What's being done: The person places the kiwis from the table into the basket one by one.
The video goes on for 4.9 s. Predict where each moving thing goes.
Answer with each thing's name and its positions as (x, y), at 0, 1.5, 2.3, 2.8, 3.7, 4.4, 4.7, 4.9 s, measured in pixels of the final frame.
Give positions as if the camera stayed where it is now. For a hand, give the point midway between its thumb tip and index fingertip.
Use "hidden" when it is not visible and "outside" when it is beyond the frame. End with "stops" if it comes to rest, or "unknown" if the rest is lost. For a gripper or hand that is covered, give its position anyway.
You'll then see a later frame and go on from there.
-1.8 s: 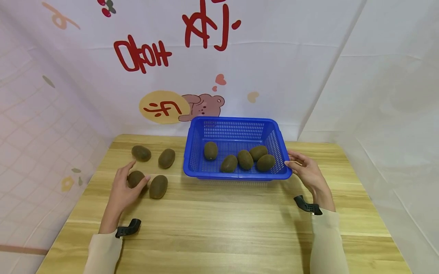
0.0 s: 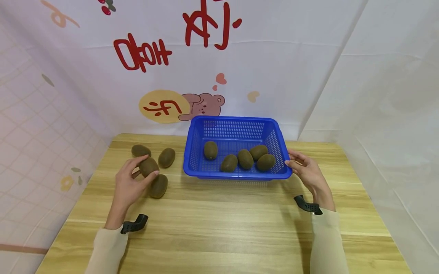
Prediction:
brown kiwi: (149, 167) (191, 152) (219, 162) stops
left hand: (152, 165) (196, 150) (195, 146) (178, 150) (163, 178) (163, 184) (163, 182) (163, 180)

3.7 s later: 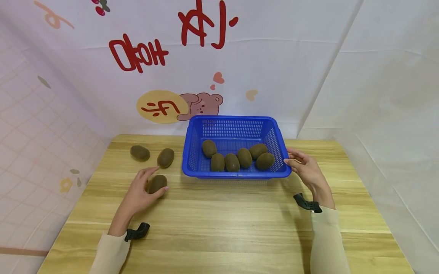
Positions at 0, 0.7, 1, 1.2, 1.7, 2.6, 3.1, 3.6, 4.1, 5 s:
brown kiwi: (157, 184) (158, 185) (158, 183) (158, 181) (159, 176) (166, 161) (174, 154) (188, 151) (205, 166) (205, 166)
left hand: (162, 178) (162, 185) (162, 183) (162, 181) (162, 175) (170, 161) (180, 154) (192, 150) (196, 149) (178, 146)

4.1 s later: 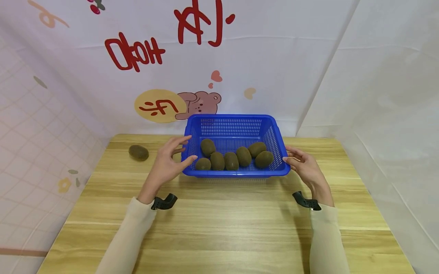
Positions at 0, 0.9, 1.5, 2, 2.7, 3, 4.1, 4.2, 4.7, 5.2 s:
brown kiwi: (164, 157) (164, 157) (164, 157) (164, 156) (164, 153) (164, 150) (174, 141) (176, 141) (187, 138) (233, 142)
left hand: (194, 148) (176, 146) (171, 151) (167, 154) (167, 151) (167, 149) (178, 140) (180, 140) (190, 138) (185, 135)

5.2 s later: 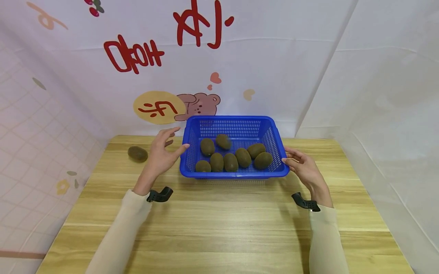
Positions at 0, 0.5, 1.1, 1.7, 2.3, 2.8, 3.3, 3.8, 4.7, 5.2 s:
brown kiwi: (138, 154) (138, 154) (138, 154) (138, 154) (138, 155) (139, 150) (147, 145) (154, 142) (169, 136) (180, 133)
left hand: (184, 137) (173, 137) (159, 141) (144, 147) (141, 151) (141, 148) (151, 144) (159, 141) (174, 136) (185, 133)

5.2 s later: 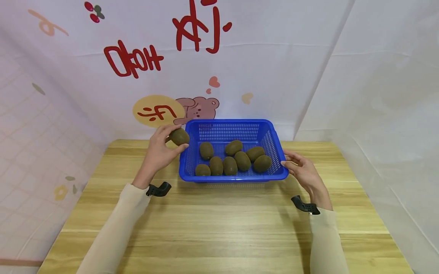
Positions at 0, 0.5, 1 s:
brown kiwi: (179, 136) (190, 133) (202, 131)
left hand: (184, 136) (197, 133) (207, 131)

